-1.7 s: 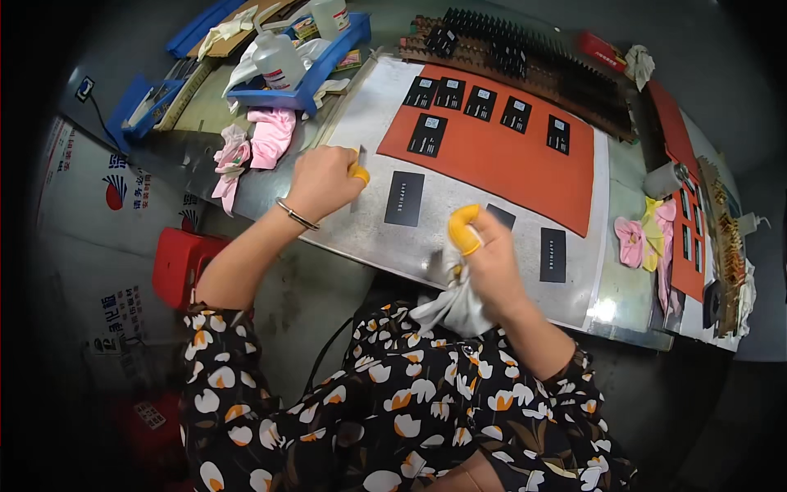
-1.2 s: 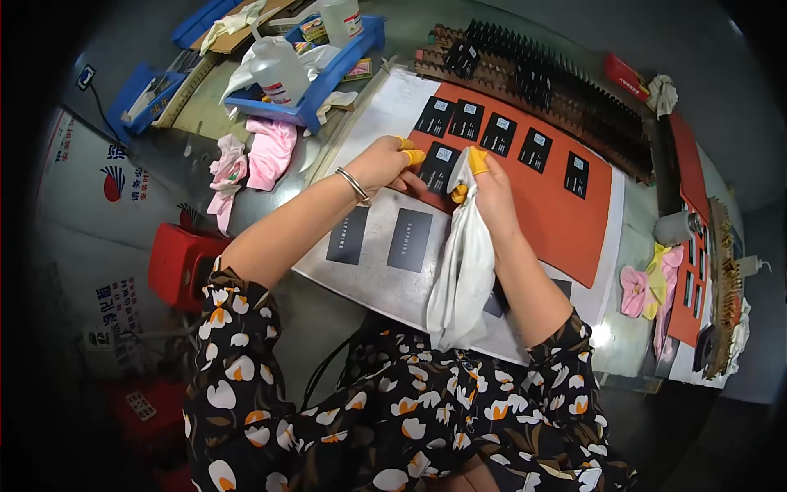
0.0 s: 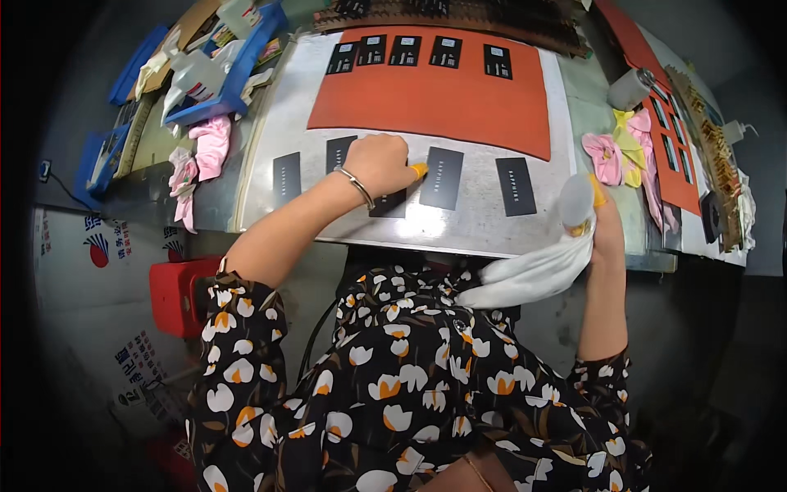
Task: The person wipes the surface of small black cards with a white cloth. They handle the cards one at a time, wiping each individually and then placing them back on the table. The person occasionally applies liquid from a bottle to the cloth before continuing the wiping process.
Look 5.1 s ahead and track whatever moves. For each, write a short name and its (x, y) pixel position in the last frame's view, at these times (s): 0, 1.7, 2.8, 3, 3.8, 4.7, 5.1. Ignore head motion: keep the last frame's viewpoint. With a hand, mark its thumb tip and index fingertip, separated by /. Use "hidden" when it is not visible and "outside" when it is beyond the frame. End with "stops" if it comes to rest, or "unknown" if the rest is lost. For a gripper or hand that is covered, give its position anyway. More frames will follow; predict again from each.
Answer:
white wiping cloth: (541, 264) (540, 253) (476, 272) (454, 231) (398, 209) (353, 229) (401, 275)
small black card: (389, 199) (388, 174) stops
left hand: (410, 169)/(386, 167) (469, 274)/(483, 235) (379, 271)/(384, 230) (382, 262)/(383, 220) (348, 243)/(340, 204) (293, 247)/(288, 224) (349, 203)/(330, 158)
right hand: (584, 179)/(570, 178) (509, 208)/(524, 201) (436, 230)/(452, 220) (409, 177)/(426, 167) (341, 143)/(355, 134) (289, 177)/(300, 168) (382, 271)/(388, 262)

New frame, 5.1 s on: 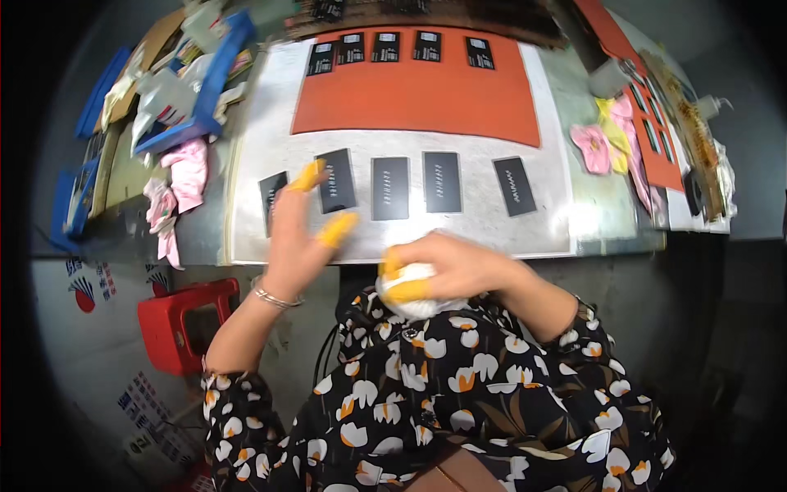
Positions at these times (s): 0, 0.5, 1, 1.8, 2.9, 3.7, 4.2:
white wiping cloth: (418, 293) (584, 258) (581, 254) stops
small black card: (272, 199) (272, 199) (272, 199) (272, 199) (272, 199) (272, 199) (280, 213)
small black card: (441, 182) (441, 182) (441, 182) (463, 178) (455, 184) stops
small black card: (514, 186) (524, 199) (515, 192) (508, 187) stops
left hand: (351, 222)/(325, 175) (526, 226)/(525, 166) (496, 228)/(509, 163) (465, 212)/(473, 144) (385, 218)/(382, 140) (338, 220)/(333, 150) (294, 234)/(288, 169)
right hand: (400, 291)/(402, 279) (590, 213)/(587, 213) (591, 211)/(587, 207) (595, 211)/(590, 207) (598, 207)/(592, 204) (606, 206)/(598, 203) (606, 205)/(600, 199)

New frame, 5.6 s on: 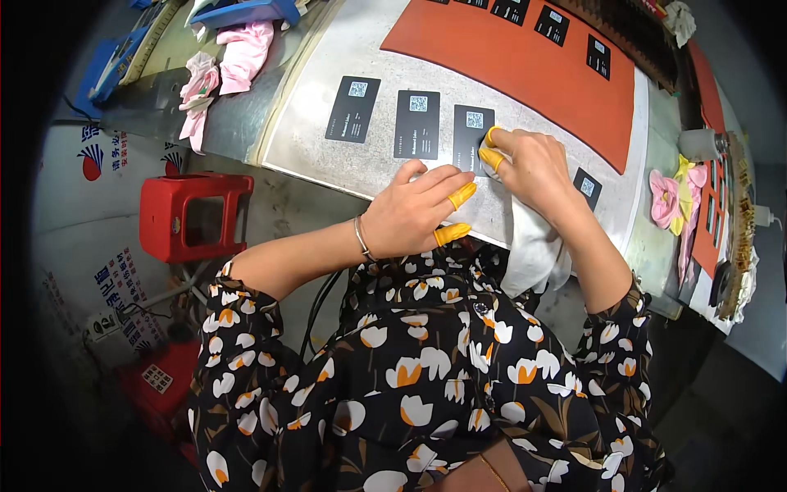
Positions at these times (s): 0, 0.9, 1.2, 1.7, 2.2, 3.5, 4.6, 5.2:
white wiping cloth: (531, 246) (532, 241) (537, 244) (547, 248) (595, 265) (563, 239) (587, 253) (579, 261)
left hand: (458, 228)/(469, 189) (459, 222)/(464, 191) (459, 217)/(463, 189) (457, 217)/(463, 191) (503, 268)/(530, 234) (495, 343)/(535, 301) (529, 240)/(519, 190) unknown
right hand: (489, 148)/(494, 140) (479, 149)/(485, 143) (489, 150)/(489, 140) (540, 198)/(549, 190) (597, 204)/(604, 201) (566, 155)/(577, 152) (598, 196)/(599, 200) (594, 200)/(595, 204)

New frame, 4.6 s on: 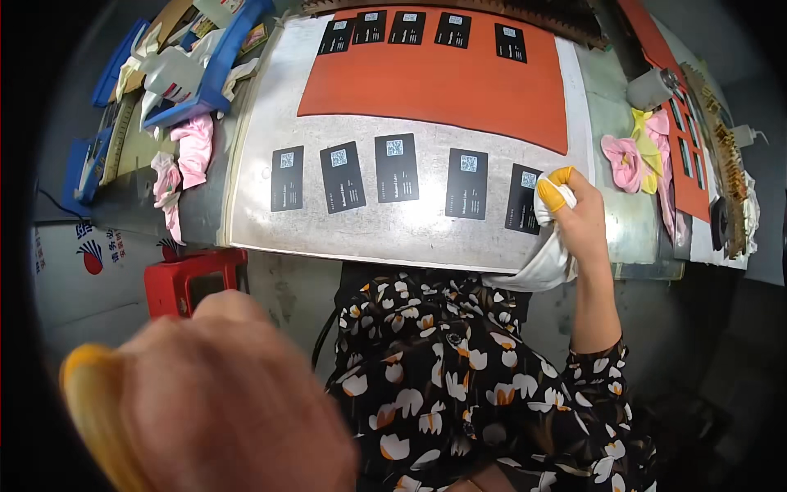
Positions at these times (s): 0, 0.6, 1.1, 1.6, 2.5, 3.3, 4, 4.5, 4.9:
white wiping cloth: (546, 250) (540, 261) (523, 253) (508, 243) (450, 248) (404, 248) (355, 233) (382, 269) (572, 275)
small black card: (287, 178) (287, 178) (287, 178) (287, 178) (287, 178) (287, 178) (287, 178) (290, 185) (320, 86)
right hand: (541, 188)/(545, 191) (537, 194)/(542, 197) (498, 185)/(510, 179) (461, 155)/(479, 147) (398, 167)/(413, 155) (350, 185)/(366, 171) (290, 164)/(307, 155) (368, 259)/(381, 238) (595, 231)/(594, 232)

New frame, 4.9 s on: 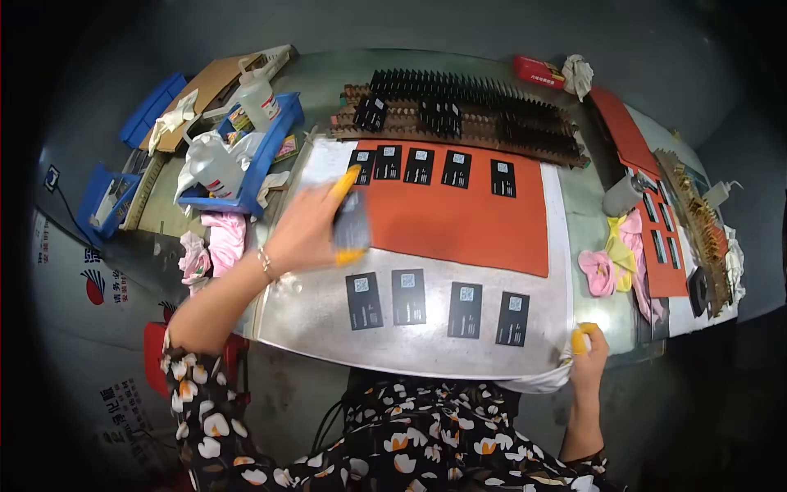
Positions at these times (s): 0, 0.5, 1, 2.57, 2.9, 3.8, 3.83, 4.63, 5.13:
white wiping cloth: (553, 373) (570, 363) (564, 366) (563, 368) (569, 364) (563, 365) (565, 366) (570, 363) (565, 368)
small black card: (512, 319) (512, 319) (512, 319) (513, 320) (474, 119) hidden hidden hidden hidden
left hand: (360, 250)/(359, 171) (453, 141)/(461, 104) (451, 350)/(467, 278) (503, 340)/(518, 276) (465, 140)/(470, 96) (408, 335)/(406, 264) (409, 335)/(408, 264) (473, 139)/(481, 92) (365, 342)/(353, 271)
right hand: (572, 335)/(572, 335) (589, 335)/(585, 336) (589, 325)/(585, 325) (587, 327)/(584, 327) (588, 330)/(585, 332) (590, 325)/(586, 326) (589, 325)/(586, 326) (591, 333)/(587, 334) (593, 326)/(589, 327)

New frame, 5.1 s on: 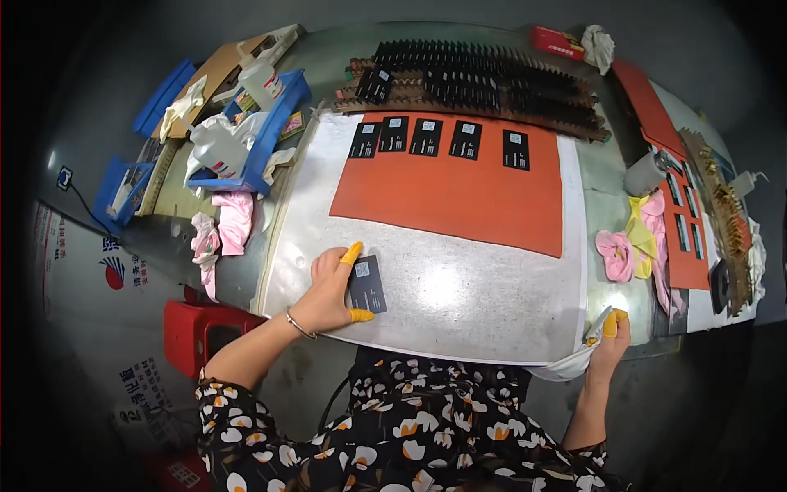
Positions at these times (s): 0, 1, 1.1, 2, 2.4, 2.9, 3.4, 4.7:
white wiping cloth: (575, 358) (585, 346) (577, 344) (300, 146) (293, 148) (320, 188) (519, 336) (512, 342)
small black card: (364, 140) (364, 140) (364, 140) hidden hidden hidden (369, 142) (334, 268)
clear squeeze bottle with red label: (219, 150) (219, 150) (219, 150) (241, 144) (238, 148) (225, 151) (219, 154) (219, 154)
left hand: (369, 318)/(358, 246) (480, 113)/(482, 64) (420, 138)/(416, 84) (244, 155)/(224, 150) (241, 157)/(221, 154) (234, 165)/(203, 160) (366, 143)/(351, 152) (407, 137)/(368, 128)
right hand: (609, 315)/(604, 316) (605, 307)/(599, 307) (600, 286)/(593, 284) (241, 83)/(230, 93) (231, 84)/(221, 96) (252, 146)/(253, 148) (509, 261)/(493, 265) (526, 291)/(524, 293)

